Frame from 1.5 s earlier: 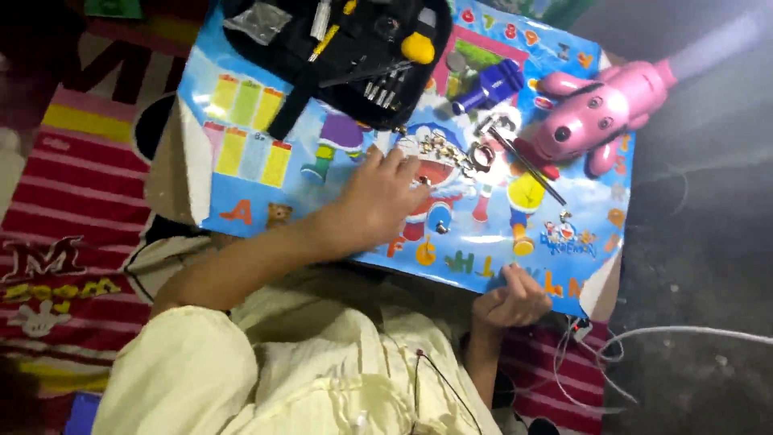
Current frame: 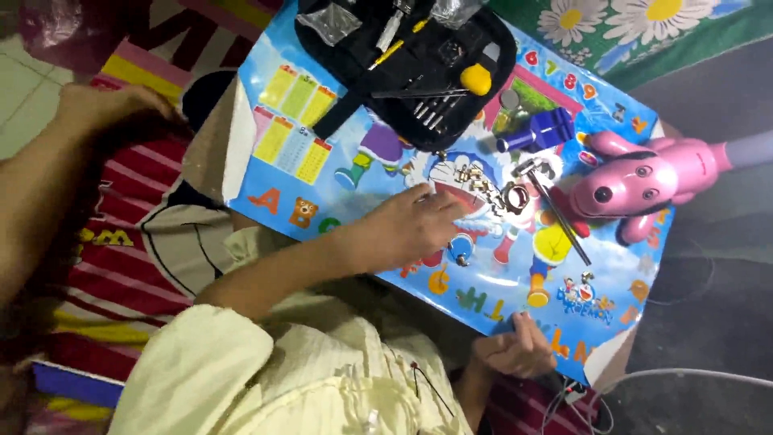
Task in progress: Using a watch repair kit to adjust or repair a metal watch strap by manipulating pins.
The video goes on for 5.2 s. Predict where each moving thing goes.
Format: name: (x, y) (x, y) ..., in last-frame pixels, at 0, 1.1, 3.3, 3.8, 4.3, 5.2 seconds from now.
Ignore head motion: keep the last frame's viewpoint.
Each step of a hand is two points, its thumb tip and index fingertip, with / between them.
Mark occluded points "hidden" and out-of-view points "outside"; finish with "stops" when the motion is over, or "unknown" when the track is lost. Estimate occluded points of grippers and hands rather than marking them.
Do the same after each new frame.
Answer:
left hand: (432, 223)/(434, 232) (443, 209)/(446, 208) (95, 384)/(156, 352) (392, 42)/outside (360, 22)/outside (400, 93)/(386, 88)

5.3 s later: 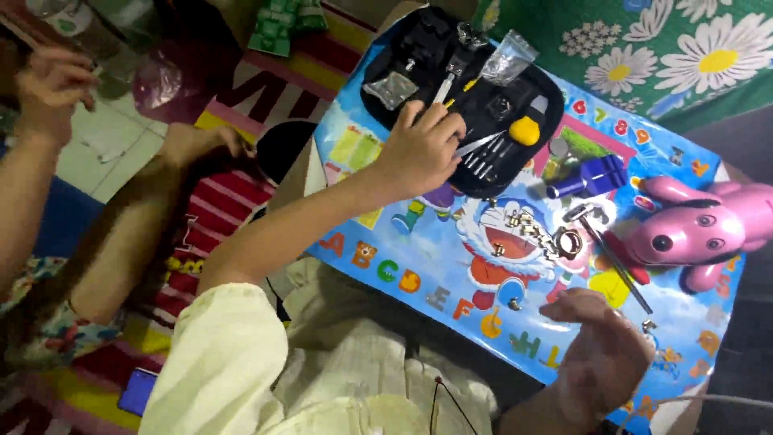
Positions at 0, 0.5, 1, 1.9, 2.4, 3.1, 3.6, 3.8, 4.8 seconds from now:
metal tweezers: (476, 145) (473, 145) (477, 143) (482, 138) (472, 150) (484, 204) (572, 200) (615, 197) (557, 236)
small metal watch link: (513, 303) (566, 314) (527, 324) (571, 319) stops
left hand: (459, 152)/(448, 145) (454, 150)/(448, 143) (451, 151)/(442, 146) (456, 136)/(447, 140) (451, 126)/(442, 138) (492, 202)/(472, 192) (477, 181)/(482, 165) (389, 72)/(359, 65) (475, 247)/(462, 239)
right hand: (580, 367)/(610, 318) (543, 327)/(573, 300) (526, 331)/(532, 316) (562, 219)/(568, 226) (588, 216)/(582, 225) (484, 240)/(501, 211) (576, 223)/(572, 230) (623, 217)/(624, 230) (610, 228)/(607, 221)

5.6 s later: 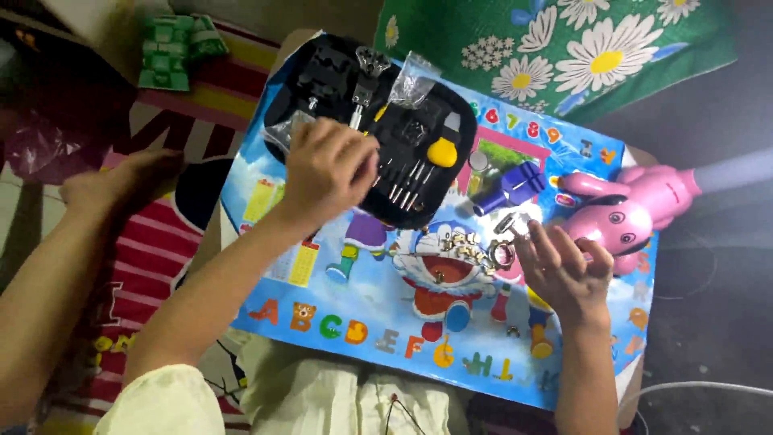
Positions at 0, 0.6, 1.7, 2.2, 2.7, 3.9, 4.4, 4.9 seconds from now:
metal watch strap: (460, 245) (460, 245) (460, 245) (460, 245) (460, 245) (460, 245) (460, 245) (434, 244)
metal tweezers: hidden hidden (470, 242) (470, 242) (464, 234) (478, 326) (472, 337) (472, 337)
crumpled small plastic bag of pins: (285, 130) (310, 125) (310, 127) (316, 129) (322, 131) (309, 134) stops
left hand: (374, 153)/(376, 146) (329, 132)/(297, 116) (313, 132)/(298, 131) (318, 132)/(302, 140) (323, 129)/(309, 130) (429, 291)/(437, 282) (429, 278)/(429, 264) (421, 252)/(416, 247)
right hand: (532, 234)/(515, 233) (496, 241)/(486, 242) (520, 233)/(514, 229) (521, 234)/(518, 232) (480, 247)/(488, 238) (492, 324)/(489, 311) (492, 286)/(498, 271) (451, 247)/(452, 239)

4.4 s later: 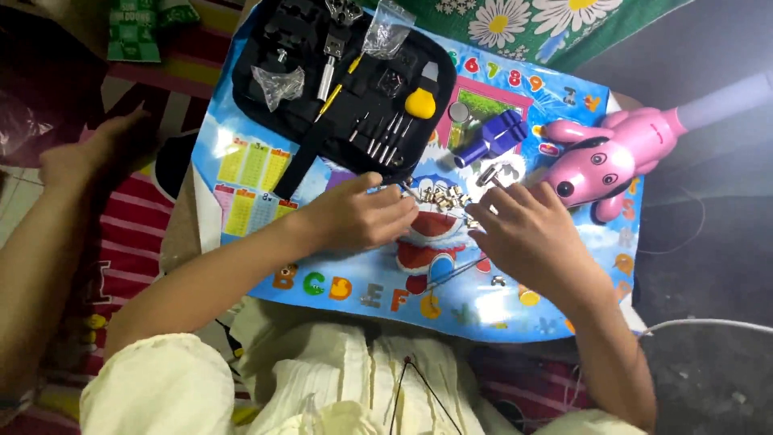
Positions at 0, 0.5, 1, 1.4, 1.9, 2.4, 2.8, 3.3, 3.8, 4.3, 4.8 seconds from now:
metal watch strap: (443, 197) (416, 197) (417, 198) (440, 197) (436, 192) (427, 196) (440, 195) (428, 193) (418, 200) stops
left hand: (409, 229)/(409, 215) (397, 200)/(393, 197) (396, 194)/(391, 197) (398, 197)/(394, 199) (400, 215)/(399, 208) (400, 209)/(392, 204) (407, 213)/(393, 205) (404, 214)/(398, 207) (403, 196)/(394, 192) (413, 215)/(423, 206) (412, 205)/(418, 195)
right hand: (473, 234)/(478, 217) (433, 200)/(433, 192) (433, 203)/(432, 191) (462, 184)/(464, 180) (441, 190)/(446, 184) (435, 199)/(432, 198) (463, 194)/(457, 190) (441, 196)/(443, 183) (437, 195)/(435, 195) (437, 206)/(422, 205) (438, 200)/(426, 199)

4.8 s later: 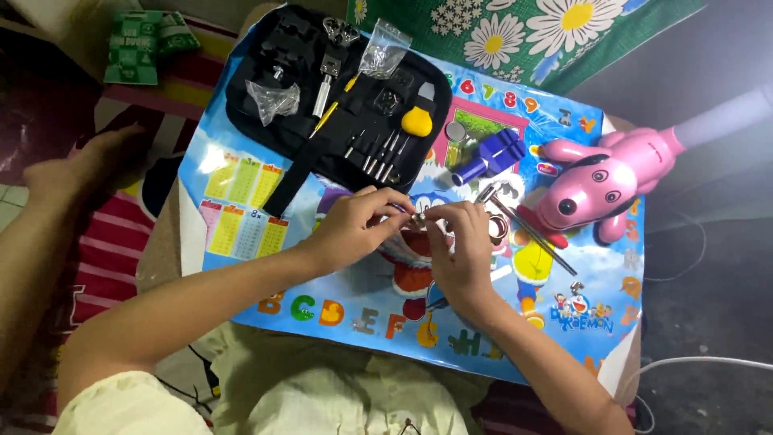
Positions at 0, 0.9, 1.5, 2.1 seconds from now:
right hand: (435, 217)/(422, 215) (416, 225)/(417, 209) (419, 221)/(421, 212) (421, 230)/(424, 221)

